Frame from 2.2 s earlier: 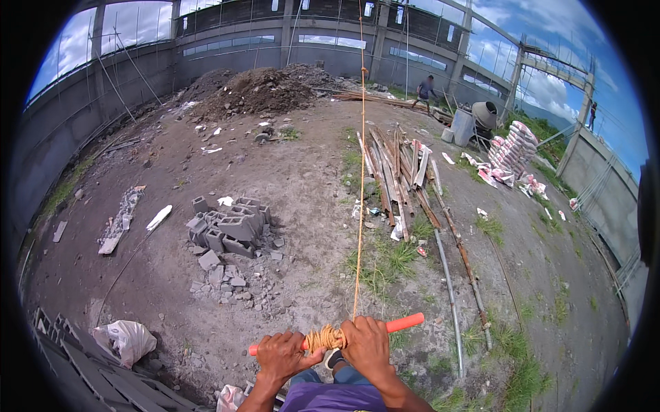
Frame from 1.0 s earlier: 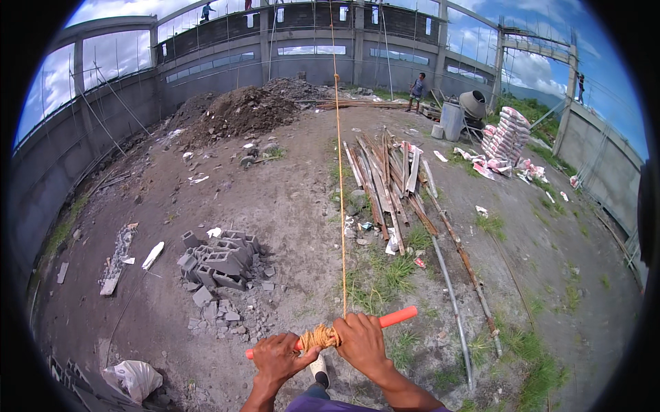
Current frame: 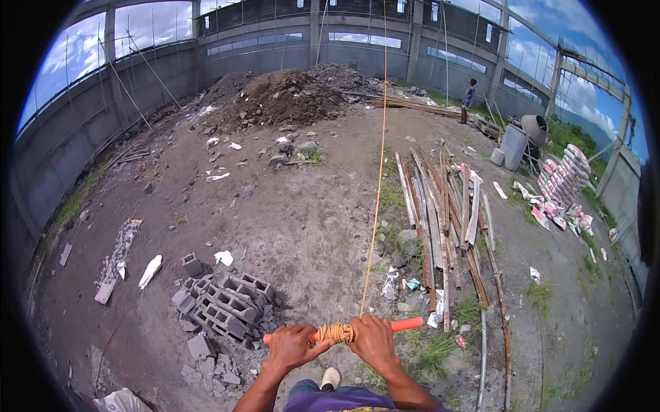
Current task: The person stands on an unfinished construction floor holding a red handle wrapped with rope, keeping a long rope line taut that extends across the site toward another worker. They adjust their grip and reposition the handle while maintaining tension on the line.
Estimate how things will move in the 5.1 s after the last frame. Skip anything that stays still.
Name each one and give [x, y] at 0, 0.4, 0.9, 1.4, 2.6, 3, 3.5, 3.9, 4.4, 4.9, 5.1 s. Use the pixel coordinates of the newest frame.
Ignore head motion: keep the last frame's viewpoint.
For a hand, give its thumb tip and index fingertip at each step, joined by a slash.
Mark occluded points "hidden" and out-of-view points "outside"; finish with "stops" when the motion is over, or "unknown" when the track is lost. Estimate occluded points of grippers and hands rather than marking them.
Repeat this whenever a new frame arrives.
red handle wrapped with rope: [341, 333] [360, 261] [367, 200] [356, 164] [334, 151] [345, 139] [348, 130] [345, 124] [340, 117] [339, 107] [340, 108]
long orange rope line: [379, 185] [381, 152] [388, 133] [352, 116] [325, 112] [355, 100] [359, 94] [359, 88] [349, 85] stops
left hand: [334, 344]/[311, 339] [350, 258]/[334, 264] [363, 193]/[350, 202] [356, 163]/[353, 160] [332, 151]/[334, 154] [343, 138]/[342, 136] [345, 132]/[340, 132] [343, 124]/[337, 125] [339, 119]/[334, 117] [339, 109]/[336, 106] [338, 109]/[337, 105]
right hand: [350, 339]/[355, 330] [363, 269]/[366, 259] [370, 207]/[374, 200] [359, 170]/[360, 165] [334, 151]/[335, 153] [346, 139]/[347, 141] [351, 129]/[351, 130] [347, 125]/[348, 124] [341, 118]/[344, 116] [340, 109]/[343, 107] [342, 110]/[344, 109]

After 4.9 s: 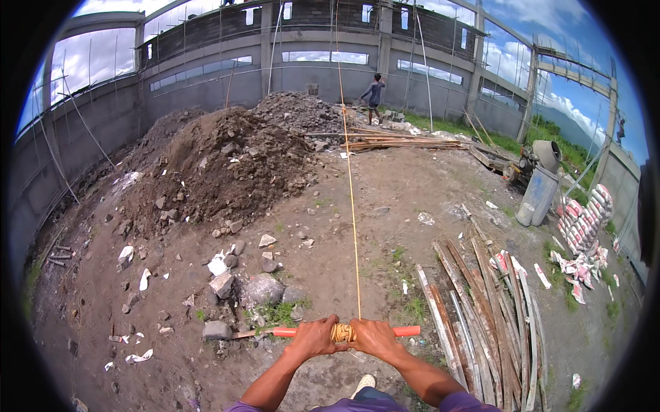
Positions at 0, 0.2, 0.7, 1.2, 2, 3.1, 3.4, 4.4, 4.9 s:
red handle wrapped with rope: [344, 333] [347, 328] [365, 306] [366, 261] [354, 138] [354, 89] [350, 90] [358, 97] [359, 105]
long orange rope line: [351, 191] [353, 187] [363, 173] [364, 156] [349, 98] [360, 67] [352, 70] [361, 80] [362, 86]
left hand: [349, 349]/[334, 323] [345, 348]/[335, 313] [342, 313]/[337, 310] [344, 266]/[342, 266] [335, 137]/[335, 135] [341, 90]/[341, 88] [338, 92]/[338, 90] [348, 97]/[348, 96] [350, 105]/[350, 104]
right hand: [349, 341]/[359, 329] [354, 335]/[359, 325] [374, 308]/[375, 298] [385, 266]/[383, 244] [373, 141]/[375, 140] [367, 90]/[368, 89] [361, 91]/[363, 91] [367, 98]/[367, 97] [367, 106]/[367, 106]

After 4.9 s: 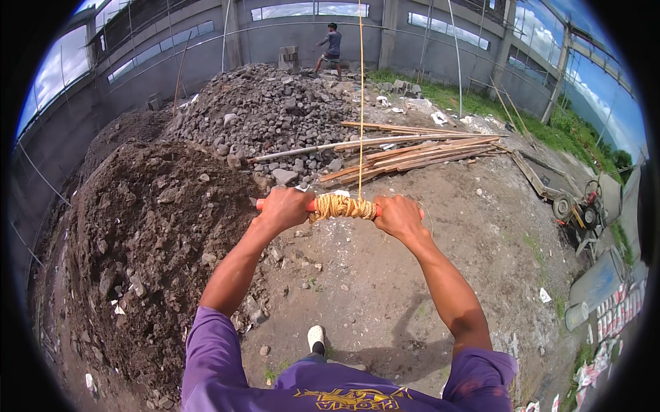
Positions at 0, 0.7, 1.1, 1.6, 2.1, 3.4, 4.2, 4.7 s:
red handle wrapped with rope: [341, 206] [351, 176] [361, 175] [361, 177] [355, 177] [347, 185] [309, 176] [331, 286]
long orange rope line: [362, 103] [362, 95] [375, 74] [364, 96] [360, 97] [351, 101] [337, 83] [425, 98]
left hand: [302, 211]/[303, 205] [316, 179]/[318, 174] [332, 176]/[329, 171] [326, 179]/[326, 175] [320, 180]/[322, 175] [314, 185]/[316, 183] [277, 176]/[272, 165] [255, 277]/[251, 261]
right hand: [381, 214]/[381, 211] [383, 184]/[384, 183] [394, 181]/[393, 179] [395, 182]/[393, 179] [387, 181]/[389, 181] [382, 190]/[382, 188] [350, 179]/[356, 185] [423, 300]/[420, 300]

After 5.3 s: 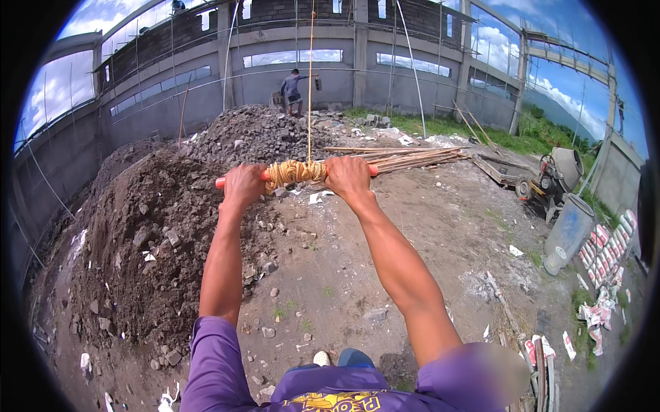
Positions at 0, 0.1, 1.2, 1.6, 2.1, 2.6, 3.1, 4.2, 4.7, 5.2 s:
red handle wrapped with rope: [296, 173] [302, 188] hidden hidden hidden hidden hidden hidden hidden hidden
left hand: [266, 179]/[264, 177] [266, 196]/[264, 193] unknown
right hand: [335, 171]/[335, 172] [348, 188]/[347, 188] unknown

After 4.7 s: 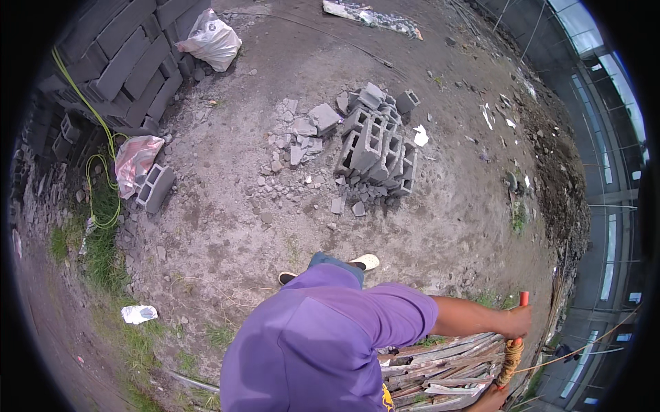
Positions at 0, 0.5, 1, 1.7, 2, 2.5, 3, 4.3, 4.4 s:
red handle wrapped with rope: [513, 356] [441, 404] outside [116, 398] [79, 361] [48, 319] [49, 327] stops
long orange rope line: [577, 351] [560, 411] hidden hidden hidden hidden hidden hidden hidden
left hand: [512, 336]/[512, 333] [452, 367]/[450, 363] [278, 380]/[276, 380] [105, 364]/[102, 363] [70, 324]/[67, 323] [43, 286]/[41, 286] [43, 296]/[40, 297] stops
right hand: [507, 371]/[512, 372] outside outside outside [96, 394]/[91, 392] [59, 352]/[57, 351] [61, 357]/[58, 356] unknown

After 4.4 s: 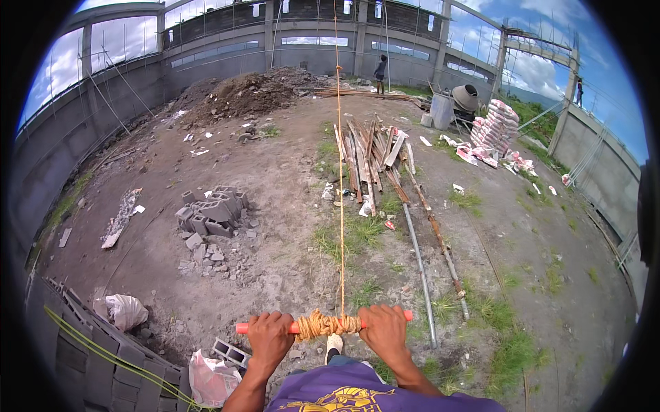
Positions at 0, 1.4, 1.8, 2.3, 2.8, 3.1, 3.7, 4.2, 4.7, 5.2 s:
red handle wrapped with rope: [326, 325] [312, 171] [307, 144] [307, 132] [300, 112] [297, 104] [301, 92] [298, 89] [303, 87] [309, 84]
long orange rope line: [341, 180] [321, 116] [310, 101] [312, 99] [301, 86] [303, 79] [307, 74] [304, 75] [308, 73] [314, 70]
left hand: [286, 327]/[286, 328] [295, 173]/[295, 171] [293, 145]/[293, 144] [295, 132]/[295, 131] [290, 113]/[291, 112] [289, 103]/[289, 103] [293, 92]/[294, 91] [291, 90]/[291, 89] [297, 87]/[297, 86] [304, 84]/[303, 84]
right hand: [366, 324]/[366, 322] [330, 172]/[332, 169] [322, 146]/[323, 144] [319, 132]/[319, 131] [310, 113]/[311, 112] [307, 105]/[308, 104] [309, 93]/[309, 92] [305, 90]/[305, 89] [309, 87]/[309, 87] [315, 84]/[315, 84]

